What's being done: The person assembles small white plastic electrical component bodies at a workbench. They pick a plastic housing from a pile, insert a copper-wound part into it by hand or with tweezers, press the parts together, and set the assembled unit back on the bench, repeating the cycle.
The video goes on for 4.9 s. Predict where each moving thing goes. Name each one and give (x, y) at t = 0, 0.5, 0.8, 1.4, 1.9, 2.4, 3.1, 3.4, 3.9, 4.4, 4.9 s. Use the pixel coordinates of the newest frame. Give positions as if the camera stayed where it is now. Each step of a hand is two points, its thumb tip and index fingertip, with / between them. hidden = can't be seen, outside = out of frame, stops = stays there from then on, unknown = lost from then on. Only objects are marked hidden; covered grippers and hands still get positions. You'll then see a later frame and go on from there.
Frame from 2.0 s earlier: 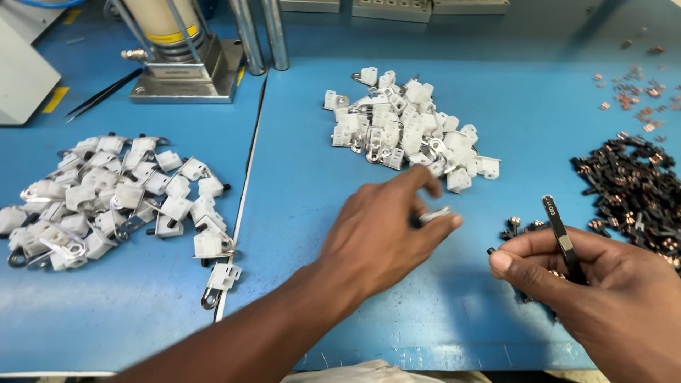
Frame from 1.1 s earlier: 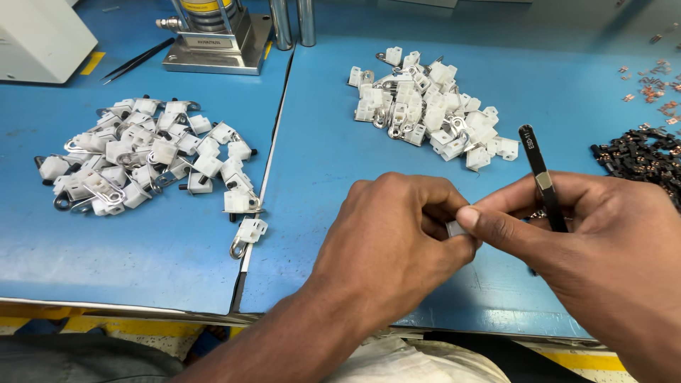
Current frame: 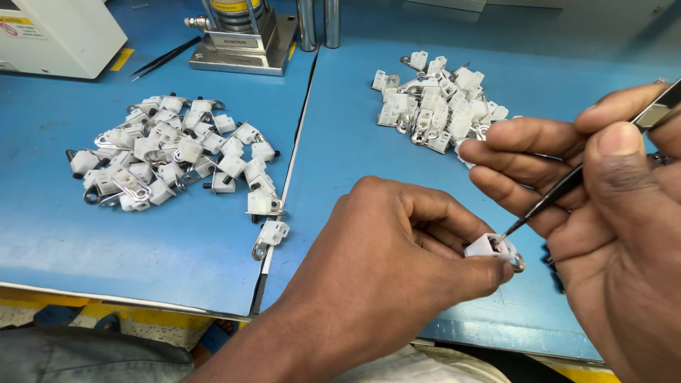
black tweezers: (596, 160) (588, 137) (600, 150) (599, 198) (616, 194) (578, 202) (570, 123) (544, 165) (618, 216) (677, 152) (559, 182)
white plastic housing with metal lug: (493, 250) (329, 205) (314, 190) (285, 164) stops
white plastic housing with metal lug: (533, 159) (533, 159) (549, 153) (449, 219) (449, 240) (428, 265) (379, 246) (306, 162) stops
white plastic housing with metal lug: (504, 168) (504, 168) (504, 168) (504, 168) (504, 168) (504, 168) (504, 168) (509, 172) (422, 220) (469, 231) (438, 206)
black insert with copper contact: hidden hidden hidden hidden (483, 216) (452, 258) hidden hidden hidden hidden hidden
black insert with copper contact: hidden hidden hidden hidden hidden hidden hidden hidden hidden (598, 174) (480, 195)
left hand: (503, 276)/(480, 266) (342, 220)/(337, 221) (336, 163)/(327, 143) (482, 249)/(464, 258) (471, 268)/(454, 243) (452, 292)/(443, 272) (387, 265)/(375, 263) (312, 183)/(309, 138) (459, 221)/(448, 232) (496, 247)/(489, 236) (464, 227)/(468, 211)
right hand: (619, 122)/(580, 126) (554, 165)/(568, 156) (540, 179)/(558, 177) (557, 225)/(594, 234) (519, 219)/(517, 211) (575, 156)/(551, 159) (533, 112)/(521, 113) (512, 188)/(539, 190) (565, 247)/(570, 230) (610, 196)/(599, 196) (520, 209)/(493, 197)

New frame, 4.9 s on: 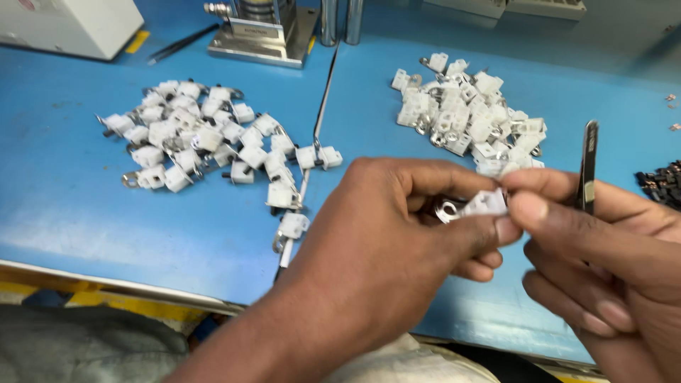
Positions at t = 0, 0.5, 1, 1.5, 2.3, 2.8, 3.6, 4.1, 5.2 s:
black tweezers: (588, 189) (595, 157) (584, 162) (538, 76) (576, 171) (586, 215) (601, 168) (600, 167) (519, 45)
white plastic housing with metal lug: (479, 205) (480, 222) (462, 235) (453, 178) (350, 177) (303, 177) stops
white plastic housing with metal lug: hidden hidden hidden hidden (527, 188) (429, 279) (435, 201) (445, 225) (380, 158)
black insert with copper contact: (505, 198) (507, 223) hidden hidden hidden hidden hidden hidden hidden
black insert with copper contact: hidden hidden hidden hidden hidden hidden (473, 194) (465, 221) hidden
left hand: (506, 227)/(502, 213) (508, 249)/(500, 234) (501, 246)/(499, 252) (479, 197)/(466, 185) (430, 172)/(419, 134) (444, 306)/(438, 295) (453, 220)/(456, 215) (480, 243)/(472, 235) (401, 157)/(380, 169)
right hand: (548, 214)/(517, 201) (653, 70)/(595, 73) (558, 168)/(521, 169) (509, 41)/(489, 68) (523, 206)/(535, 197) (565, 252)/(590, 244) (506, 185)/(512, 204) (606, 116)/(567, 112) (427, 84)/(430, 83)

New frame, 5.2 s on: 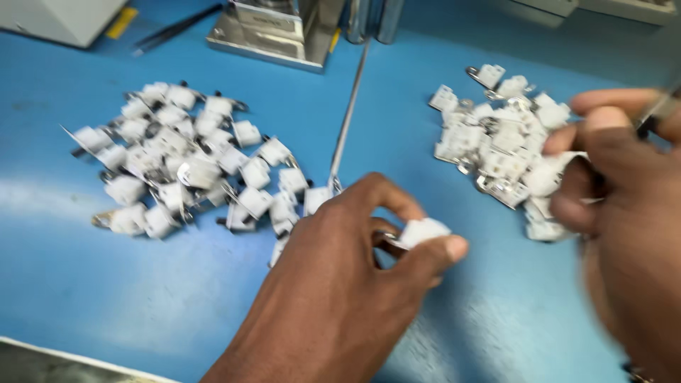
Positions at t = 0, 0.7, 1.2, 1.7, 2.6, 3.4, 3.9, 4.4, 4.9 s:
black tweezers: (654, 112) (537, 269) (648, 271) outside outside (616, 312) (603, 346) hidden hidden
white plastic housing with metal lug: (420, 233) (290, 160) stops
white plastic housing with metal lug: hidden (463, 279) (515, 343) (464, 363) outside outside outside outside outside
white plastic housing with metal lug: hidden hidden (591, 273) (512, 291) (512, 291) (512, 291) (512, 291) (512, 291) (478, 306)
left hand: (452, 243)/(416, 240) (502, 298)/(477, 310) outside/(508, 359) outside/(448, 367) outside outside outside outside outside
right hand: (497, 141)/(496, 132) (480, 309)/(495, 279) (553, 273)/(576, 290) (672, 289)/outside (664, 302)/(676, 299) (525, 367)/(542, 365) outside unknown

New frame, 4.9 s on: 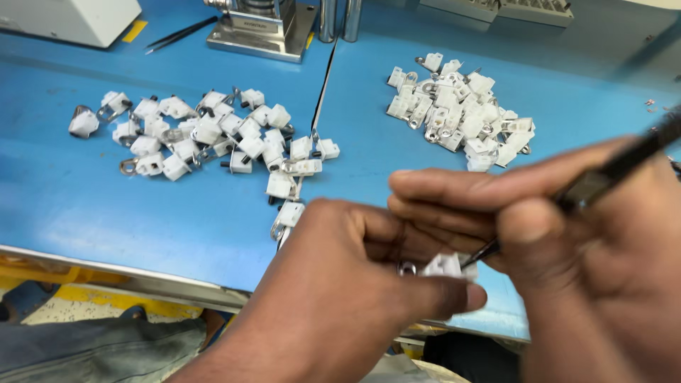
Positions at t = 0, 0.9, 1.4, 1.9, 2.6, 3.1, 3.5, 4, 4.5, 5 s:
black tweezers: (585, 189) (617, 233) (598, 246) (583, 220) (624, 182) (617, 129) (608, 149) (581, 113) (565, 100) (534, 95)
white plastic housing with metal lug: (445, 268) (329, 180) stops
white plastic housing with metal lug: (432, 214) (389, 238) (407, 212) (429, 229) (427, 220) (458, 160) (478, 163) (493, 196) (458, 189) (453, 160)
black insert with copper contact: hidden hidden hidden hidden hidden (501, 110) (501, 144) (500, 189) (461, 183) (457, 155)
left hand: (491, 294)/(470, 285) (415, 185)/(407, 237) (427, 206)/(432, 195) (451, 233)/(460, 227) (454, 235)/(446, 228) (479, 177)/(454, 170) (509, 171)/(503, 164) (520, 229)/(488, 226) (485, 216)/(460, 214) (486, 172)/(464, 171)
right hand: (549, 180)/(500, 179) (552, 245)/(568, 230) (569, 267)/(570, 253) (563, 244)/(559, 234) (577, 216)/(587, 208) (528, 127)/(508, 136) (538, 188)/(544, 183) (657, 87)/(602, 80) outside/(541, 35) (574, 47)/(508, 69)

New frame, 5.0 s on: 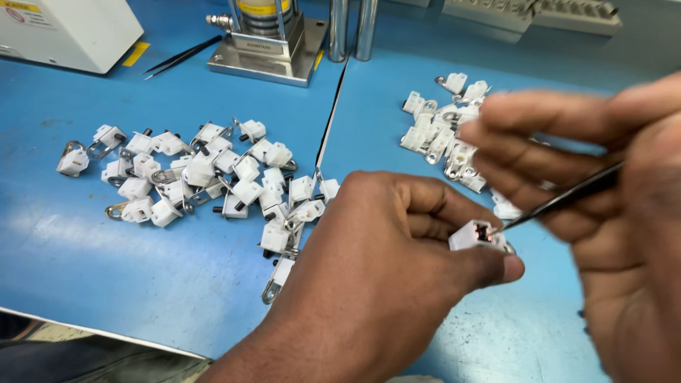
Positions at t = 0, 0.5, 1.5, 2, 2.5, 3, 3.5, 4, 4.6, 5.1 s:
black tweezers: (596, 183) (604, 225) (658, 269) outside (555, 221) (629, 193) (536, 188) (529, 271) outside (546, 202)
white plastic housing with metal lug: (478, 238) (460, 236) (333, 191) stops
white plastic housing with metal lug: hidden hidden (459, 258) (494, 268) (433, 289) (480, 274) (323, 191) (359, 186) stops
white plastic housing with metal lug: hidden hidden hidden hidden hidden hidden (506, 189) (502, 278) (520, 293) (416, 271)
black insert with copper contact: hidden hidden hidden (555, 217) (430, 302) (488, 279) hidden hidden hidden hidden
black insert with copper contact: hidden hidden hidden hidden hidden hidden hidden hidden (638, 238) (534, 260)
left hand: (521, 267)/(492, 249) (508, 258)/(509, 231) (511, 296)/(494, 297) (559, 351)/(501, 315) (484, 365)/(449, 326) (525, 336)/(474, 325) (351, 220)/(309, 223) (487, 281)/(495, 248) (556, 330)/(529, 296) (445, 305)/(440, 281)
right hand: (668, 137)/(556, 134) (515, 109)/(448, 133) (590, 283)/(594, 293) (611, 210)/(584, 208) (516, 242)/(505, 203) (617, 168)/(544, 159) (504, 203)/(537, 188) (534, 265)/(508, 305) (638, 254)/(648, 263) (494, 261)/(511, 256)

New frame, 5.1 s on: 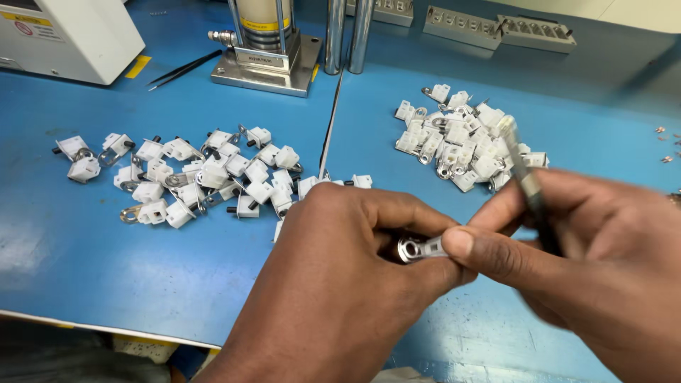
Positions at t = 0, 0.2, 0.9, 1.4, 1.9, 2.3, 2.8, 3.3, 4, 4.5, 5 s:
black tweezers: (529, 189) (542, 193) (659, 221) (479, 174) (670, 256) (633, 239) (634, 228) (679, 222) (603, 175) (595, 187) (499, 188)
white plastic housing with metal lug: (428, 248) (431, 256) (506, 262) (378, 221) (307, 198) (307, 198) (307, 198) (307, 198) (307, 198) (307, 198) hidden
white plastic housing with metal lug: hidden hidden hidden (465, 176) (464, 260) (494, 298) (464, 299) (542, 267) (471, 267) (475, 264) hidden
black insert with copper contact: (522, 240) (449, 253) hidden hidden hidden hidden hidden hidden hidden hidden hidden
black insert with copper contact: hidden hidden hidden hidden hidden hidden hidden (552, 233) (493, 265) hidden hidden
left hand: (456, 273)/(448, 257) (476, 272)/(453, 256) (547, 280)/(526, 254) (329, 147)/(313, 117) (489, 268)/(468, 276) (518, 316)/(494, 316) (479, 323)/(456, 309) (604, 305)/(553, 272) (499, 303)/(471, 270) (528, 275)/(490, 257) (406, 168)/(378, 132)
right hand: (489, 244)/(502, 240) (510, 190)/(487, 197) (606, 122)/(574, 133) (462, 194)/(491, 193) (590, 279)/(607, 287) (599, 265)/(630, 275) (600, 257)/(617, 260) (577, 246)/(564, 240) (641, 138)/(623, 126) (601, 149)/(565, 140) (473, 221)/(486, 220)

